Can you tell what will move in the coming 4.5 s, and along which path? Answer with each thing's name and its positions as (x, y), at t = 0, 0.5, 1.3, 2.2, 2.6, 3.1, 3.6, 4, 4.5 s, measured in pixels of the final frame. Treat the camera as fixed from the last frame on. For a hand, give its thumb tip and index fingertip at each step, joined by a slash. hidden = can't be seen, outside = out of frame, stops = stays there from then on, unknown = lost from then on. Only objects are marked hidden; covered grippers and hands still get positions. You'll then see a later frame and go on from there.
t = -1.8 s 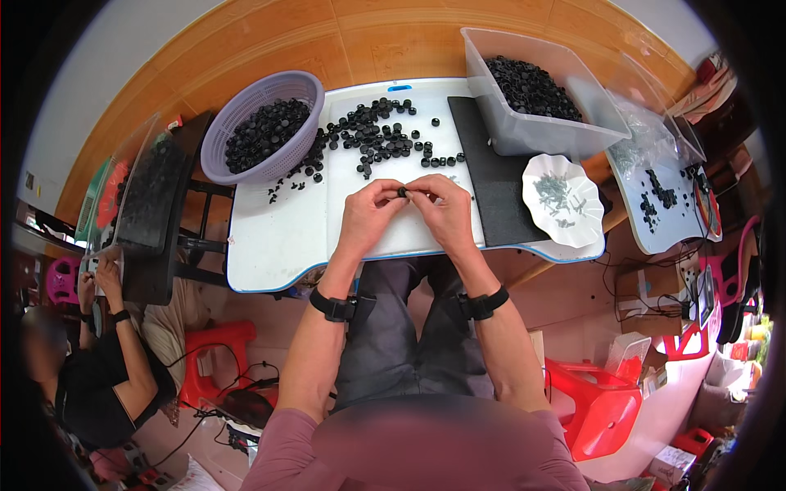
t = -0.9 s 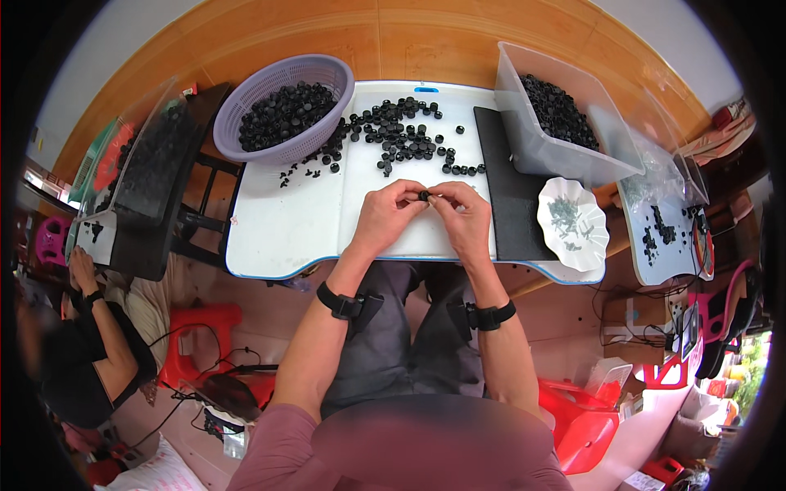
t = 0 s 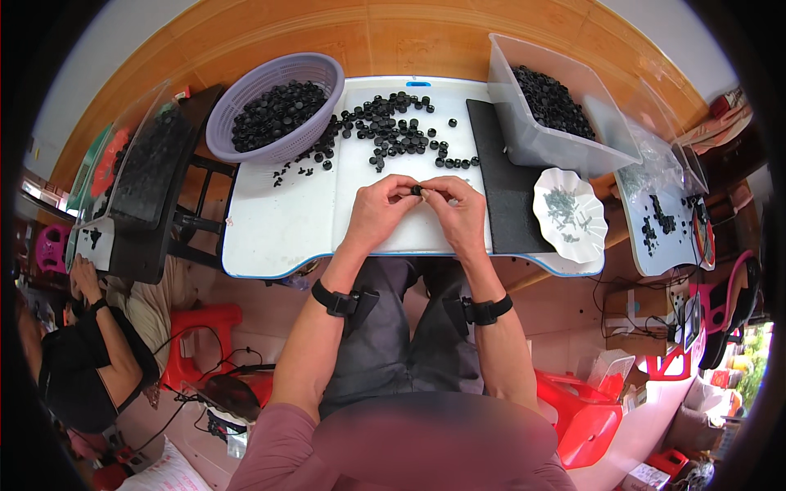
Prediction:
black plastic cap: (416, 190) (414, 190) (414, 192) (408, 187) (406, 185) (396, 178) hidden hidden hidden
left hand: (417, 198)/(414, 185) (416, 198)/(413, 186) (413, 199)/(412, 187) (411, 190)/(411, 179) (412, 192)/(410, 182) (402, 184)/(401, 176) (363, 142)/(362, 129) (379, 169)/(375, 160) (378, 169)/(378, 164)
right hand: (427, 191)/(424, 184) (426, 192)/(423, 184) (425, 194)/(423, 189) (421, 198)/(414, 184) (447, 183)/(448, 171) (447, 189)/(446, 181) (462, 178)/(464, 170) (462, 180)/(463, 174) (442, 184)/(447, 183)

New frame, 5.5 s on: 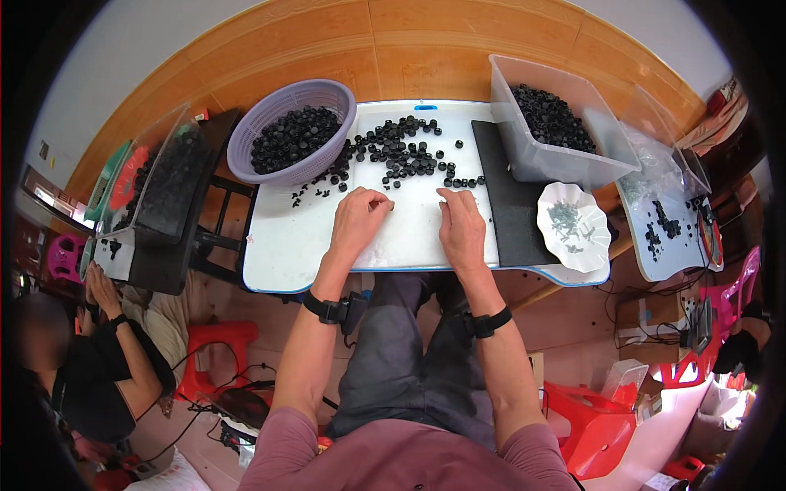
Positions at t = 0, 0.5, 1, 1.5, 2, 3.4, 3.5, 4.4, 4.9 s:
small black plastic insert: hidden hidden hidden (420, 207) (424, 209) (422, 208) (421, 206) (430, 210) (438, 205)
left hand: (386, 206)/(385, 200) (378, 190)/(379, 187) (367, 200)/(367, 183) (420, 213)/(420, 201) (424, 214)/(422, 203) (422, 214)/(419, 204) (423, 213)/(419, 202) (432, 217)/(429, 206) (399, 177)/(396, 163)
right hand: (444, 204)/(443, 197) (447, 205)/(446, 198) (452, 202)/(455, 198) (439, 208)/(439, 201) (437, 210)/(437, 204) (432, 213)/(431, 208) (435, 211)/(433, 205) (437, 212)/(434, 205) (440, 207)/(439, 197)

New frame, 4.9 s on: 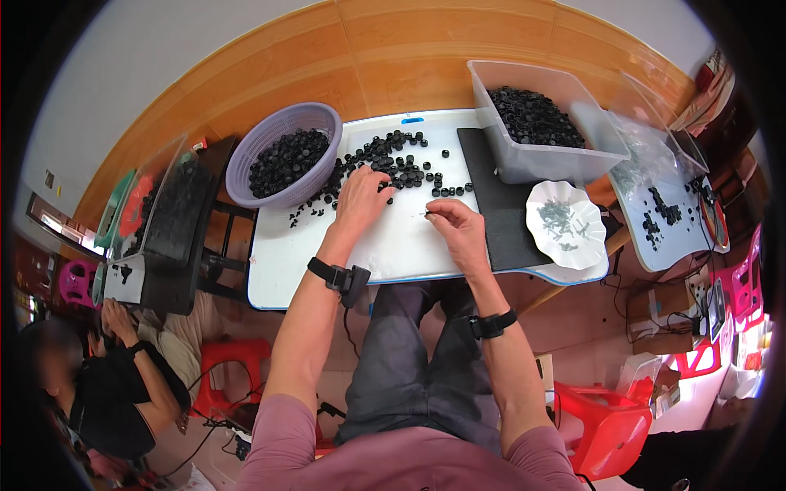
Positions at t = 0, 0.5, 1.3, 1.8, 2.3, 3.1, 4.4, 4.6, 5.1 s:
black plastic cap: hidden (392, 214) (406, 222) (411, 224) (411, 224) (412, 227) hidden hidden hidden
left hand: (389, 191)/(385, 178) (390, 219)/(389, 207) (409, 229)/(405, 215) (413, 230)/(408, 217) (411, 233)/(407, 219) (414, 235)/(410, 221) (409, 232)/(410, 220) stops
right hand: (429, 217)/(428, 208) (430, 216)/(429, 207) (421, 222)/(422, 213) (419, 225)/(418, 216) (420, 225)/(420, 219) (422, 226)/(421, 220) (416, 231)/(409, 219) (419, 227)/(416, 213) (460, 202)/(464, 195)

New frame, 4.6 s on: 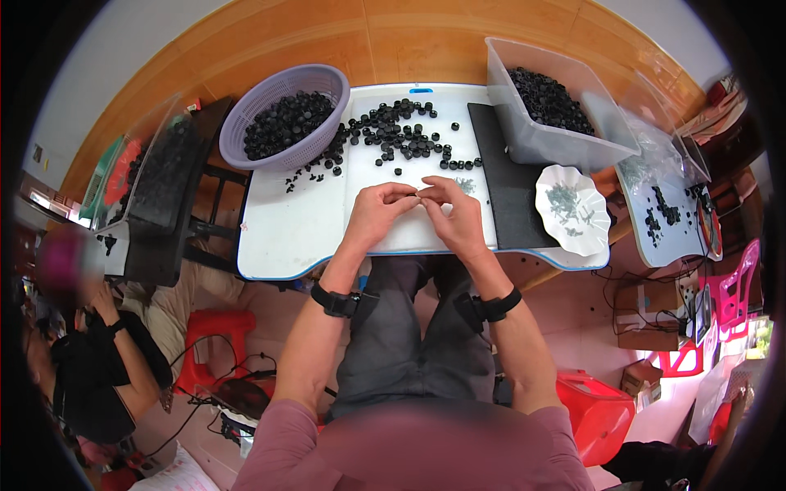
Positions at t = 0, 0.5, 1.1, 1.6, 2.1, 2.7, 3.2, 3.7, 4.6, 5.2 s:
left hand: (415, 201)/(415, 192) (416, 201)/(414, 195) (312, 116)/(309, 102) (402, 172)/(398, 164) (403, 171)/(399, 169) (401, 177)/(401, 166) (413, 185)/(412, 172) stops
right hand: (427, 198)/(425, 184) (471, 177)/(475, 170) (465, 179)/(465, 173) (465, 179)/(465, 173) (453, 184)/(454, 181) (450, 170)/(450, 168) (428, 179)/(427, 174) (427, 184)/(426, 181) (423, 182)/(423, 181) (425, 180)/(424, 171)

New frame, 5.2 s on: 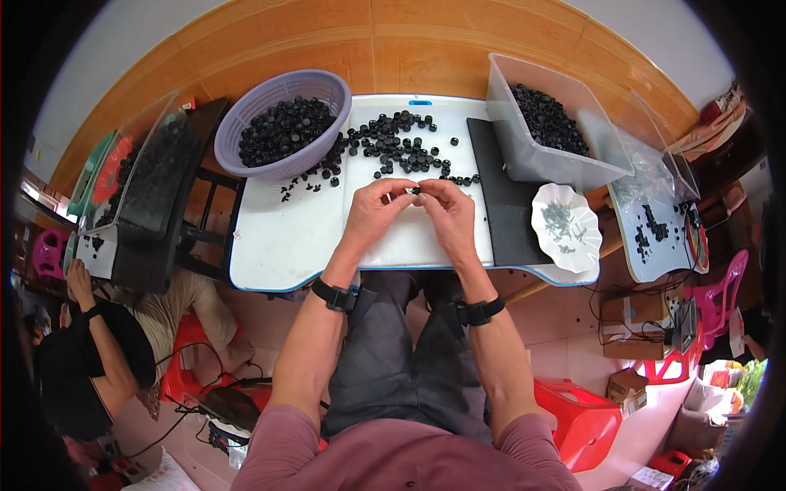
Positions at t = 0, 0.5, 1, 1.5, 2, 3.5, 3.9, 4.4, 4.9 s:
left hand: (412, 198)/(413, 185) (414, 200)/(416, 188) (408, 175)/(403, 161) (406, 202)/(405, 190) (403, 202)/(406, 187) (409, 208)/(406, 196) (409, 208)/(406, 196) (405, 206)/(406, 196) (403, 200)/(407, 189)
right hand: (422, 195)/(421, 186) (423, 197)/(423, 188) (430, 186)/(433, 180) (425, 192)/(426, 185) (421, 198)/(421, 191) (421, 200)/(417, 196) (420, 201)/(417, 197) (414, 206)/(410, 199) (415, 207)/(407, 196)

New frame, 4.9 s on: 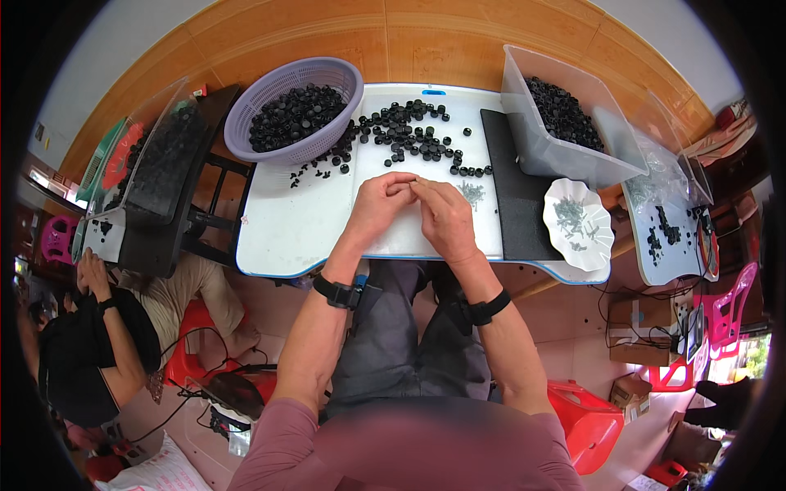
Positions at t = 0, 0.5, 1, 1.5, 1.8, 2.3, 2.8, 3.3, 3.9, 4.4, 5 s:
black plastic cap: (418, 187) (418, 187) (416, 184) (411, 186) (411, 186) (413, 188) (411, 188) (410, 186) (413, 189) (412, 188) (370, 168)
left hand: (413, 190)/(417, 178) (417, 193)/(417, 180) (418, 191)/(419, 181) (417, 192)/(417, 182) (417, 193)/(415, 182) (418, 196)/(418, 184) (419, 195)/(418, 183) (413, 192)/(415, 185) (415, 197)/(417, 183) (415, 197)/(415, 184) (375, 176)/(373, 163)
right hand: (424, 197)/(417, 185) (431, 189)/(425, 180) (430, 189)/(423, 182) (429, 188)/(432, 172) (432, 186)/(433, 176) (426, 190)/(425, 185) (425, 193)/(423, 185) (426, 189)/(423, 184) (449, 179)/(448, 174) (482, 179)/(481, 175) (483, 184)/(481, 181)

